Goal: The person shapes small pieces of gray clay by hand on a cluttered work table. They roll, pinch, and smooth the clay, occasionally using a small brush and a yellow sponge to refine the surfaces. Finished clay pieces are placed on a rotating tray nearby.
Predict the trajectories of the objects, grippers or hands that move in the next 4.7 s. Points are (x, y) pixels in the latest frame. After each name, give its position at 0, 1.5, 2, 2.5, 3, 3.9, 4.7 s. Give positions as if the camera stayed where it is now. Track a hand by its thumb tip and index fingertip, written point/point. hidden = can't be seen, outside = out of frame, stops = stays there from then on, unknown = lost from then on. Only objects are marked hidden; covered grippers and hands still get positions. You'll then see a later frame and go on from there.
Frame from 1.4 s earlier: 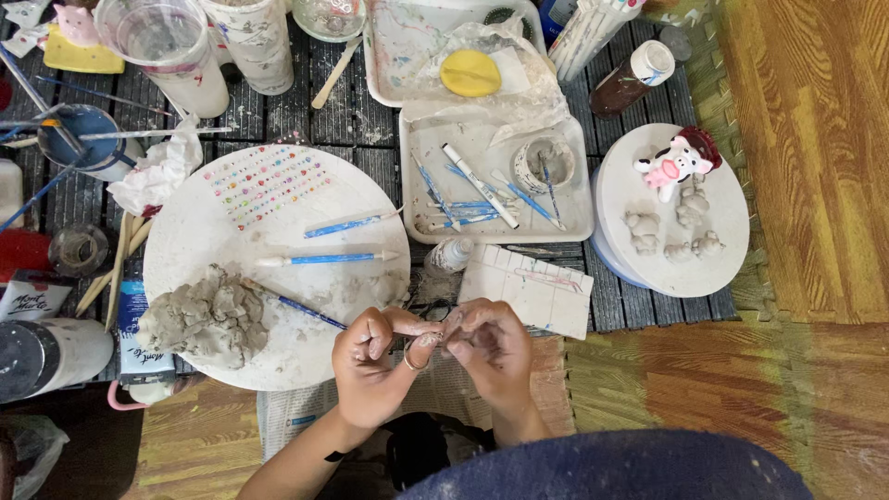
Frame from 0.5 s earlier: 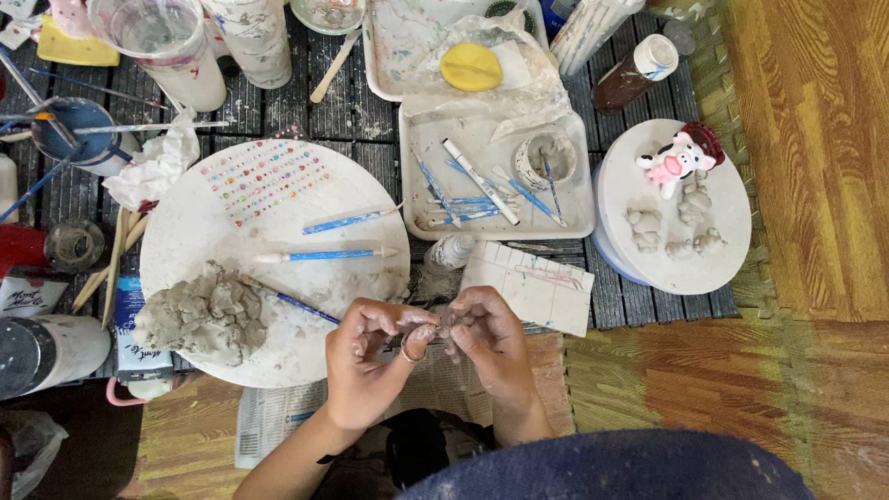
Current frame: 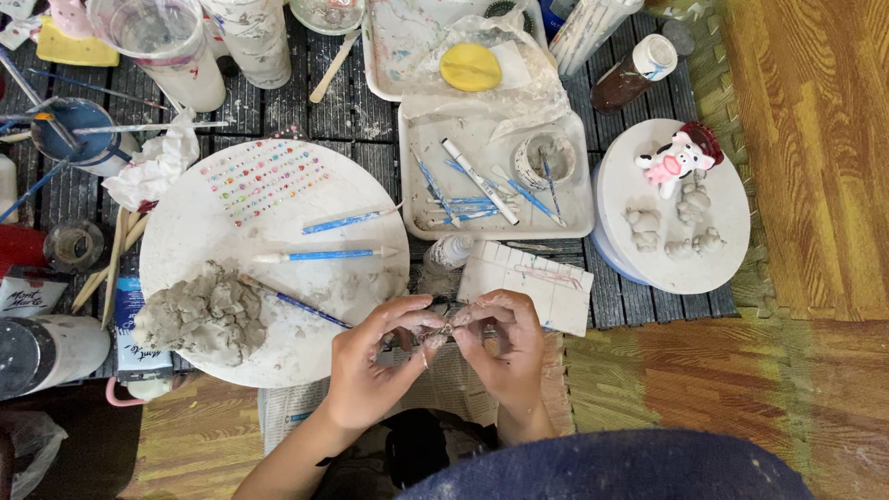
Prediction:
small piece of gray clay: (447, 328) (437, 330) (296, 370) (171, 369) (174, 369) (240, 355) (256, 354)
left hand: (434, 346)/(423, 297) (420, 341)/(405, 313) (299, 371)/(273, 357) (170, 379)/(137, 384) (180, 376)/(142, 388) (221, 385)/(206, 361) (240, 375)/(226, 364)
right hand: (460, 331)/(484, 297) (444, 339)/(447, 316) (363, 339)/(364, 329) (212, 307)/(196, 300) (225, 334)/(218, 318) (261, 352)/(257, 336) (281, 352)/(273, 335)

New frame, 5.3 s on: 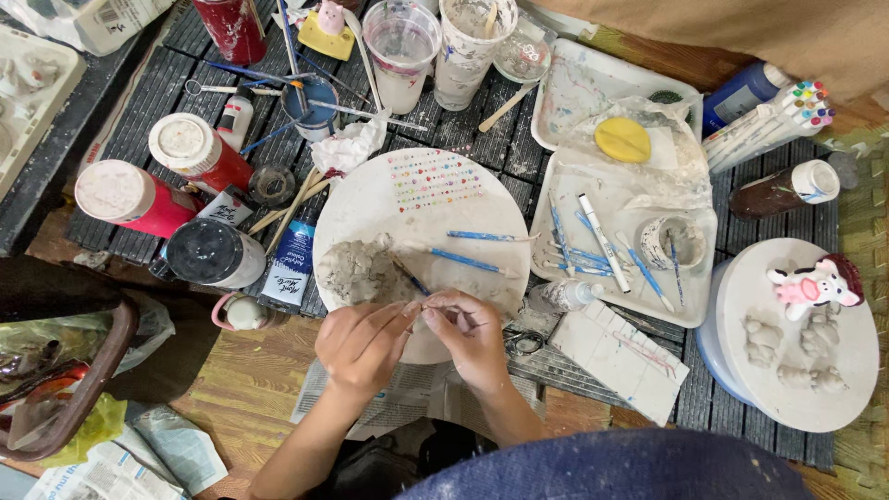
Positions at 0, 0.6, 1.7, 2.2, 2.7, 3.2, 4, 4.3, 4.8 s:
small piece of gray clay: (420, 307) (418, 311) (395, 309) (399, 319) (399, 316) (401, 317) (401, 314) (401, 326) (405, 331)
left hand: (410, 318)/(407, 308) (409, 324)/(409, 311) (382, 322)/(381, 307) (386, 333)/(389, 317) (384, 331)/(387, 315) (384, 332)/(387, 314) (382, 331)/(384, 313) (394, 337)/(396, 324) (392, 345)/(394, 333)
right hand: (431, 315)/(429, 307) (428, 320)/(429, 310) (410, 316)/(405, 306) (413, 318)/(412, 311) (411, 321)/(409, 313) (414, 326)/(412, 311) (422, 317)/(418, 298) (407, 327)/(408, 319) (417, 337)/(415, 320)

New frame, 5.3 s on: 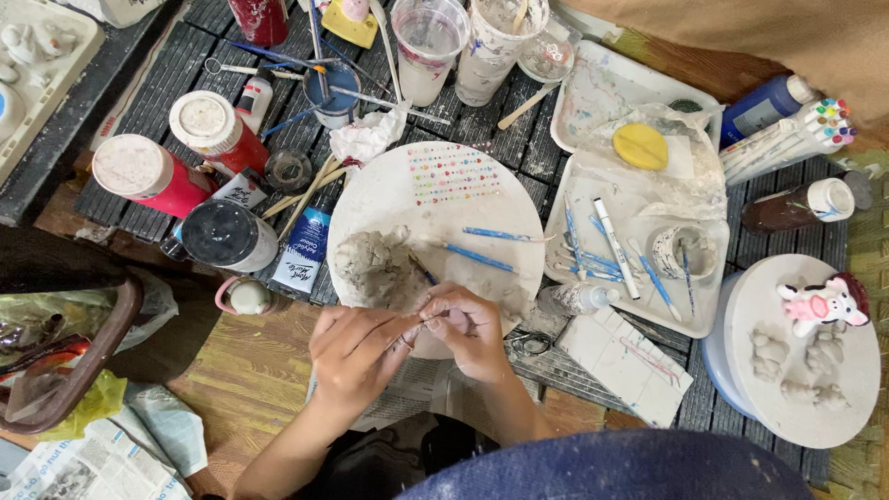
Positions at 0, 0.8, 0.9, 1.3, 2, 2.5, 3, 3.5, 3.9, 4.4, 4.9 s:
small piece of gray clay: (422, 319) (419, 317) (417, 320) (418, 324) (359, 307) (348, 302) (379, 306) (595, 252) (650, 222) (690, 245) (683, 255)
thin blue paintbrush: (686, 279) (686, 279) (686, 279) (686, 279) (686, 279) (686, 279) (686, 279) (736, 287) (715, 290) (729, 306) (732, 315)
left hand: (417, 334)/(408, 317) (406, 333)/(401, 319) (406, 331)/(403, 318) (405, 338)/(408, 323) (360, 310)/(359, 298) (341, 307)/(345, 303) (383, 305)/(379, 295) (579, 258)/(592, 243) (649, 224)/(650, 217) (687, 246)/(686, 243) (678, 257)/(678, 253)
right hand: (431, 324)/(432, 311) (426, 319)/(425, 312) (425, 321)/(425, 314) (426, 327)/(429, 319) (378, 272)/(384, 240) (377, 271)/(370, 248) (732, 335)/(751, 325) (753, 289)/(746, 281) (739, 283)/(728, 279) (787, 328)/(756, 315) (778, 344)/(750, 329)

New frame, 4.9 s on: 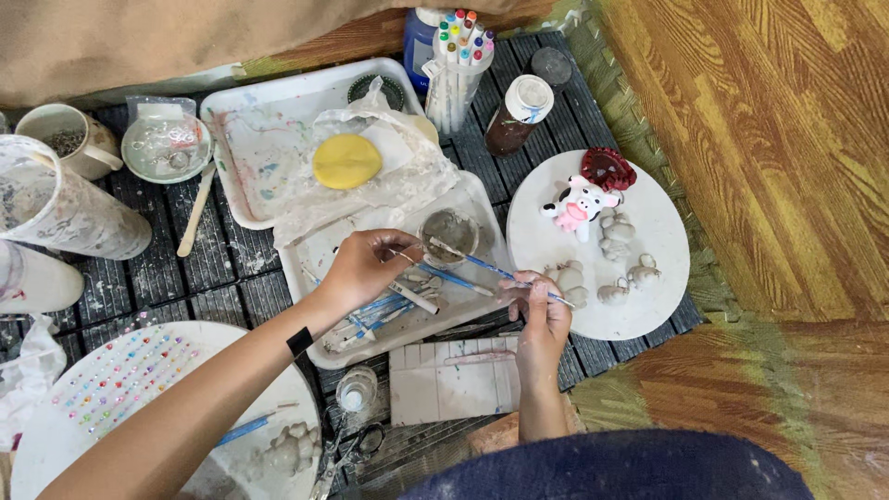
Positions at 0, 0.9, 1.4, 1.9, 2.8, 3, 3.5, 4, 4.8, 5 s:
small piece of gray clay: (420, 249) (417, 248) (417, 251) (411, 253) outside outside (240, 466) (239, 470) (254, 489) (259, 490)
thin blue paintbrush: (500, 272) (494, 275) (499, 275) (488, 285) (471, 277) stops
left hand: (414, 257)/(417, 248) (410, 255)/(415, 249) (412, 259)/(415, 250) (404, 261)/(407, 250) outside outside (240, 477)/(231, 464) (238, 481)/(227, 470) outside/(233, 495) outside/(236, 497)
right hand: (542, 284)/(518, 279) (533, 285)/(520, 278) (542, 288)/(526, 285) (540, 293)/(524, 292) (360, 455)/(375, 432) (311, 469)/(319, 431) (326, 453)/(335, 410) (337, 445)/(343, 415) (278, 480)/(262, 478) (281, 481)/(268, 477)

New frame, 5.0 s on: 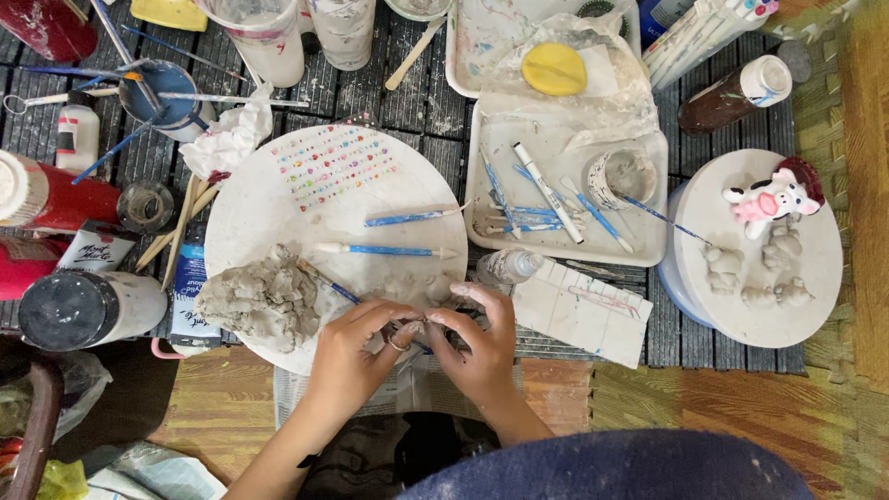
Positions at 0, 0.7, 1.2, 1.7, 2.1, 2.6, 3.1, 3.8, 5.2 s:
small piece of gray clay: (424, 318) (422, 315) (433, 290) (450, 267) (445, 259) (434, 250) (432, 249) (430, 246) (419, 259)
left hand: (413, 333)/(411, 313) (411, 335)/(415, 306) (415, 310)/(429, 277) (426, 288)/(442, 242) (421, 277)/(443, 233) (422, 270)/(440, 226) (421, 272)/(439, 226) (422, 270)/(437, 223) (405, 270)/(429, 214)
right hand: (433, 323)/(436, 311) (417, 338)/(427, 318) (438, 317)/(440, 285) (412, 307)/(417, 278) (411, 299)/(413, 262) (407, 295)/(401, 251) (404, 298)/(396, 258) (411, 293)/(403, 251) (414, 286)/(405, 254)

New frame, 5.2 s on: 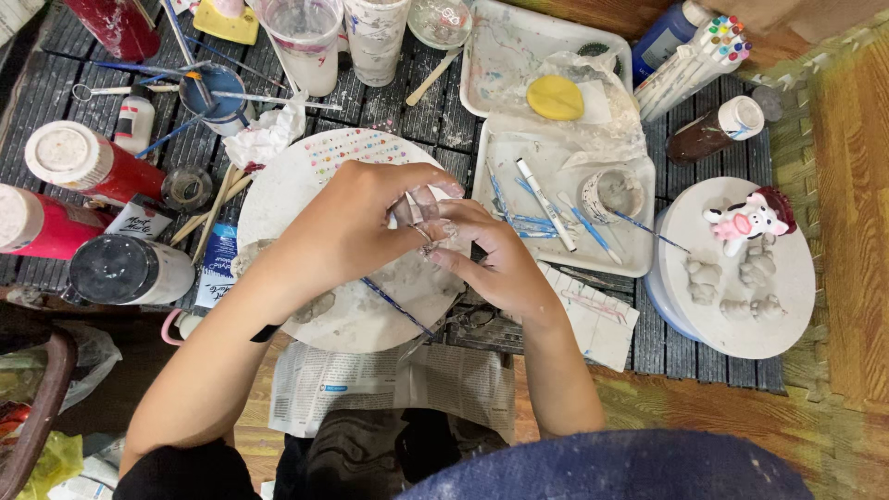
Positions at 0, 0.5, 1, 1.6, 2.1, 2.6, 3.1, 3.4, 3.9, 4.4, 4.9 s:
small piece of gray clay: (439, 232) (429, 243) (425, 255) (437, 241) (440, 242) (428, 271) (419, 265) stops
left hand: (429, 235)/(454, 189) (412, 253)/(438, 229) (405, 264)/(437, 235) (423, 248)/(446, 214) (428, 252)/(451, 236) (420, 287)/(408, 264) (409, 271)/(404, 259) (409, 274)/(404, 257) (406, 258)/(400, 252) (410, 273)/(402, 250) (405, 273)/(406, 249)
right hand: (432, 261)/(425, 233) (432, 266)/(427, 247) (427, 278)/(422, 256) (449, 275)/(446, 255) (423, 278)/(439, 240) (431, 279)/(439, 262) (423, 274)/(434, 259) (424, 274)/(435, 261) (427, 273)/(440, 261) (423, 280)/(441, 263) (451, 298)/(467, 286)

